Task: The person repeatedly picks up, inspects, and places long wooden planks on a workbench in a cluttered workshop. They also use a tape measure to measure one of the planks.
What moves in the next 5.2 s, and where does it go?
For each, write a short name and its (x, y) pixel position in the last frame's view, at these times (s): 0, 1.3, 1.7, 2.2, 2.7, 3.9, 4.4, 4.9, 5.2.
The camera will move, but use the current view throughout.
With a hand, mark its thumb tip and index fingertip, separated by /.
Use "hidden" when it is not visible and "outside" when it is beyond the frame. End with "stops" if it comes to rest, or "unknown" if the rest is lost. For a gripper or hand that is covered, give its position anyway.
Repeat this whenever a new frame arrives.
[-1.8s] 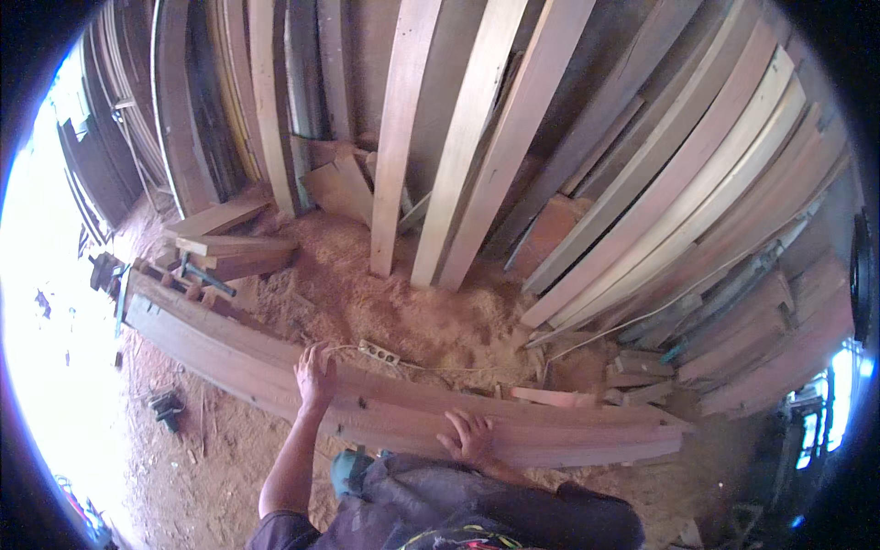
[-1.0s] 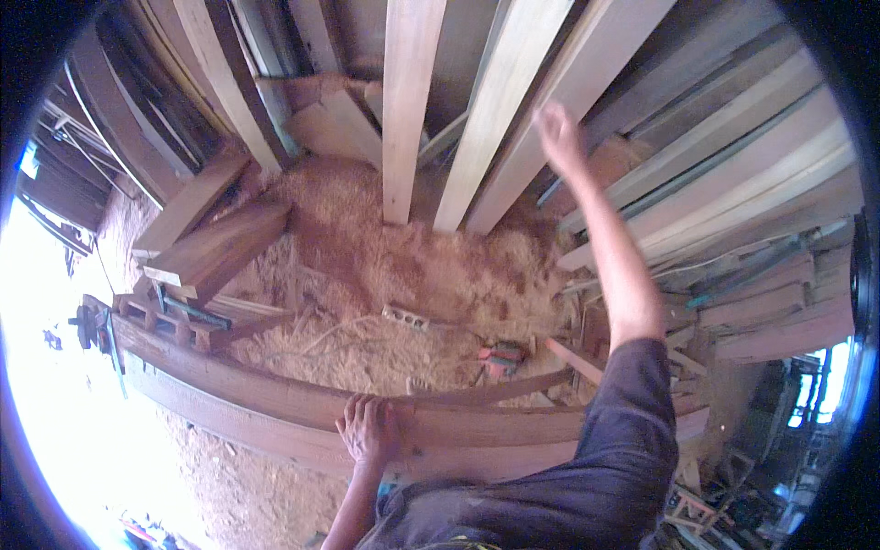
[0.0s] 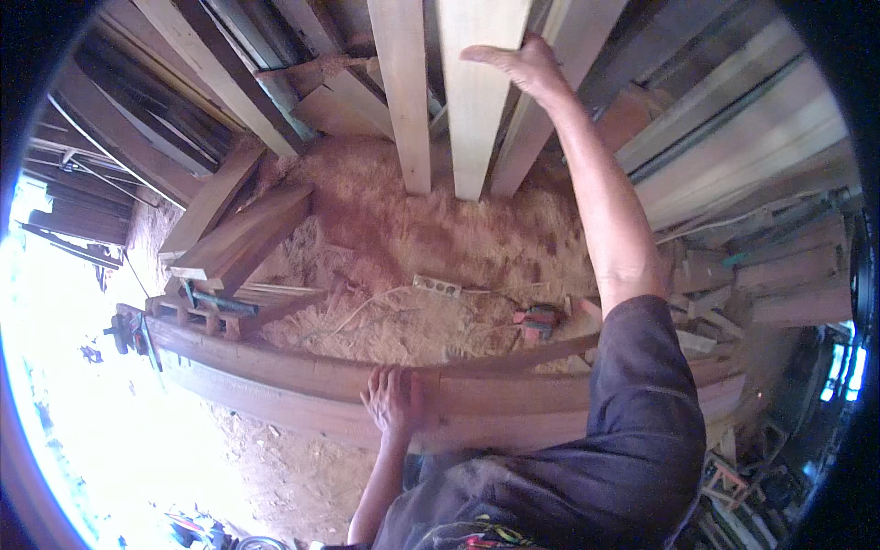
long pale wooden plank: (481, 62) (304, 536) (286, 474) (418, 408) (493, 420) (475, 451) (497, 428) (488, 470) (496, 476)
left hand: (415, 379)/(400, 368) (254, 516)/(248, 494) (215, 513)/(216, 512) (232, 427)/(236, 416) (265, 376)/(271, 364) (322, 421)/(317, 397) (305, 385)/(309, 374) (276, 439)/(296, 411) (266, 426)/(285, 392)
right hand: (464, 57)/(481, 39) (410, 317)/(399, 291) (409, 347)/(384, 330) (464, 394)/(446, 381) (517, 421)/(504, 404) (550, 434)/(562, 405) (585, 417)/(579, 400) (598, 461)/(580, 425) (603, 477)/(588, 423)

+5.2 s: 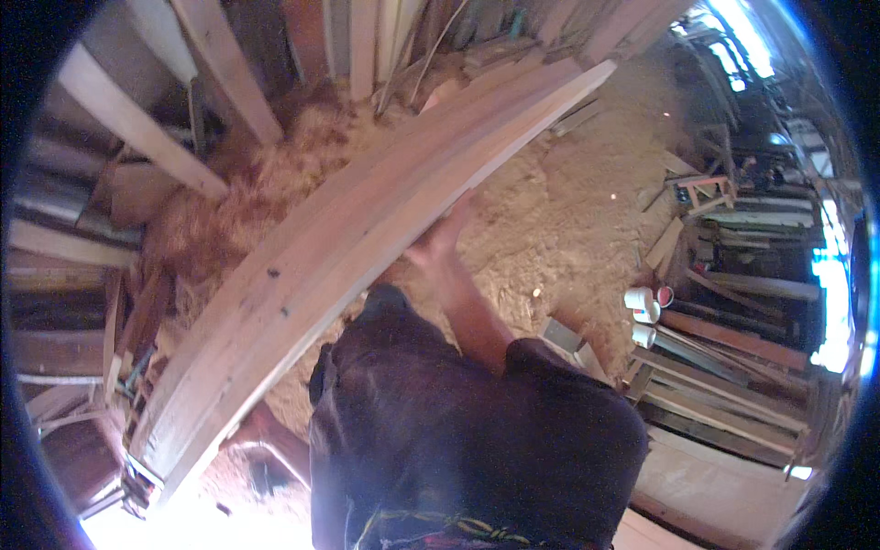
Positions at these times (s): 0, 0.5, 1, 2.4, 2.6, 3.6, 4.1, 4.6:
long pale wooden plank: (355, 275) (363, 248) (296, 293) (235, 313) (227, 301) (256, 309) (303, 212) (303, 212)
left hand: (211, 425)/(208, 388) (202, 391)/(205, 350) (211, 413)/(207, 362) (252, 364)/(259, 362) (260, 350)/(267, 347) (291, 390)/(293, 383) (315, 368)/(316, 366) (386, 231)/(383, 231)
right hand: (475, 195)/(414, 178) (466, 190)/(408, 183) (456, 166)/(419, 172) (329, 243)/(311, 226) (316, 227)/(301, 210) (315, 261)/(294, 233) (413, 244)/(417, 218) (527, 304)/(523, 304)

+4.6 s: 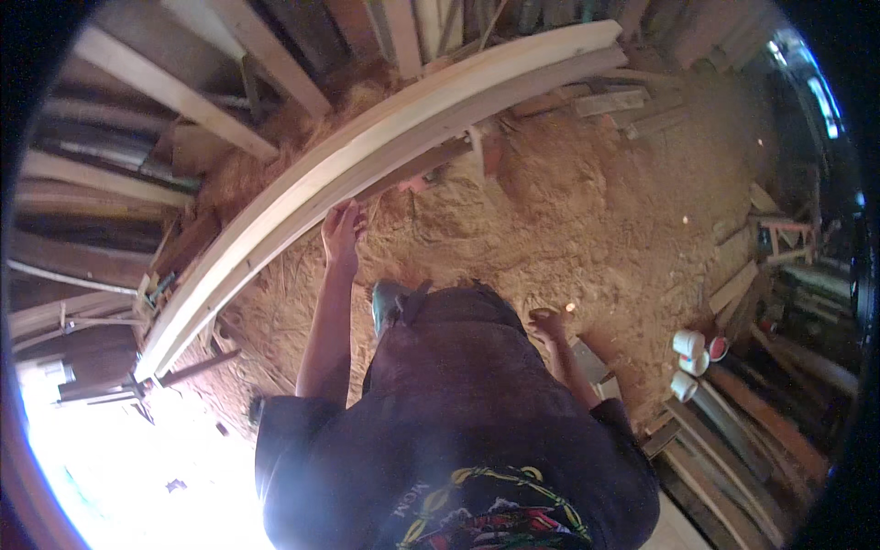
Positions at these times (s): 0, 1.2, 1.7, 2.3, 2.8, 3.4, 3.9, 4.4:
long pale wooden plank: (327, 168) (327, 168) (327, 168) (496, 87) (610, 69) (722, 2) outside outside
left hand: (351, 204)/(352, 204) (413, 154)/(407, 160) (535, 179)/(529, 183) (599, 137)/(589, 143) (635, 84)/(626, 77) (711, 47)/(678, 26) (708, 31)/(669, 11) (709, 28)/(673, 6)
right hand: (533, 314)/(529, 313) (622, 177)/(619, 181) (607, 57)/(586, 31) (593, 65)/(572, 55) (685, 80)/(661, 61) (742, 48)/(727, 16) (739, 35)/outside (740, 33)/outside

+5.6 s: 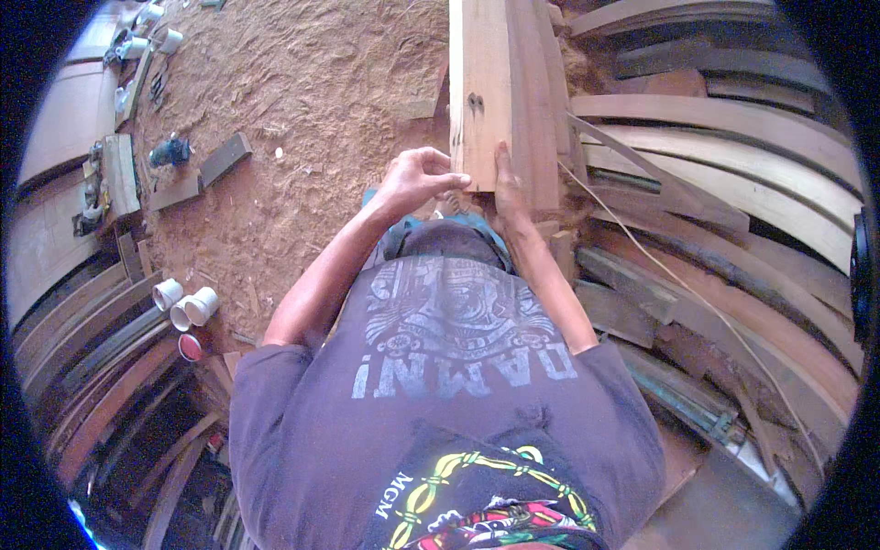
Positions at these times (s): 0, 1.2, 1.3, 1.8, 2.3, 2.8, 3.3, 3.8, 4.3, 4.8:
long pale wooden plank: (480, 48) outside outside outside (450, 9) outside outside outside outside outside
left hand: (466, 181)/(450, 171) (483, 174)/(453, 148) (480, 171)/(451, 147) (440, 141)/(445, 146) (438, 113)/(477, 135) (504, 124)/(513, 107) outside outside (535, 34)/(579, 64) (424, 158)/(404, 147)
right hand: (500, 145)/(470, 155) (482, 161)/(459, 163) (481, 161)/(459, 162) (456, 157)/(457, 160) (440, 190)/(469, 154) (485, 163)/(540, 112) outside unknown

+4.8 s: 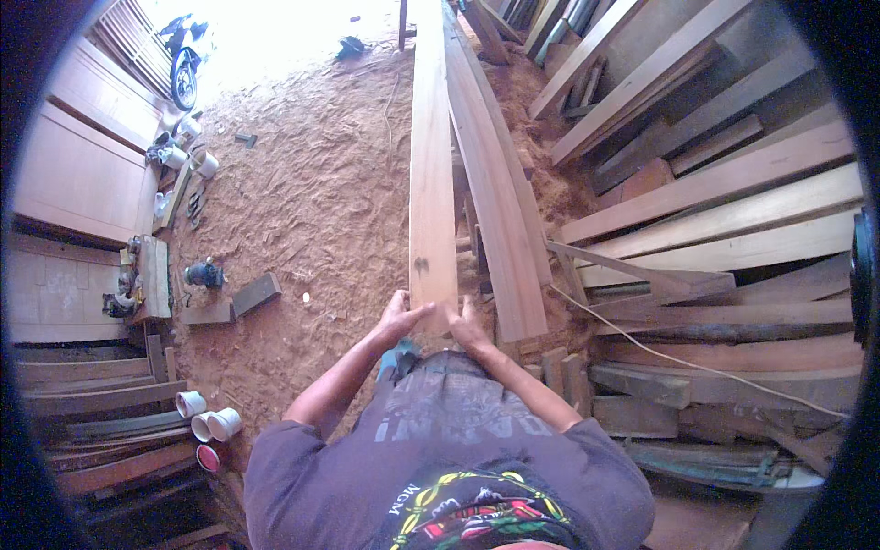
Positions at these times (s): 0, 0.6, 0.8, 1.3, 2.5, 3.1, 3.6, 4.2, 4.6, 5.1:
long pale wooden plank: (432, 158) (447, 151) (463, 150) (514, 93) (498, 208) (481, 221) (485, 217) (490, 156) (482, 132) (471, 90)
left hand: (433, 305)/(416, 296) (471, 312)/(440, 300) (497, 323)/(460, 270) (582, 220)/(505, 109) (522, 321)/(496, 259) (499, 324)/(479, 286) (499, 324)/(489, 304) (514, 331)/(512, 304) (412, 245)/(413, 236) (347, 224)/(348, 225)
right hand: (445, 301)/(454, 299) (486, 288)/(471, 291) (507, 267)/(476, 269) (571, 174)/(499, 151) (524, 272)/(499, 261) (501, 280)/(471, 285) (506, 290)/(519, 273) (504, 279)/(521, 255) (515, 271)/(539, 251) (493, 142)/(520, 127)

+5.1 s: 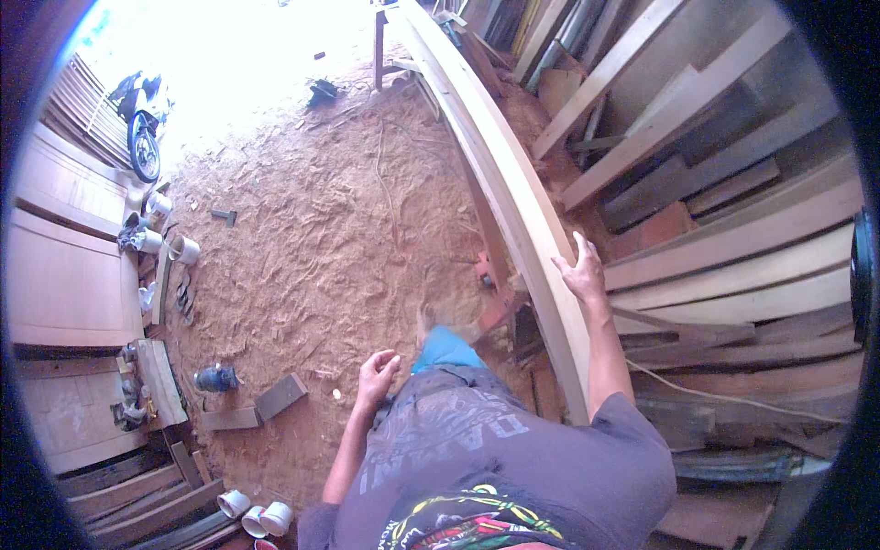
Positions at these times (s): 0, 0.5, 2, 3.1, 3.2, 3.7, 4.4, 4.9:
long pale wooden plank: (520, 186) (484, 121) (475, 110) (468, 119) (465, 121) (478, 128) (503, 138) (508, 140)
left hand: (397, 359)/(393, 353) (369, 253)/(367, 256) (467, 112)/(481, 102) (450, 102)/(465, 91) (445, 100)/(459, 90) (449, 94)/(462, 83) (487, 130)/(502, 119) (490, 126)/(506, 106)
right hand: (555, 256)/(578, 231) (511, 193)/(532, 181) (523, 213)/(547, 217) (510, 221)/(529, 207) (508, 226)/(526, 206) (501, 195)/(525, 183) (544, 235)/(560, 225) (545, 225)/(562, 221)

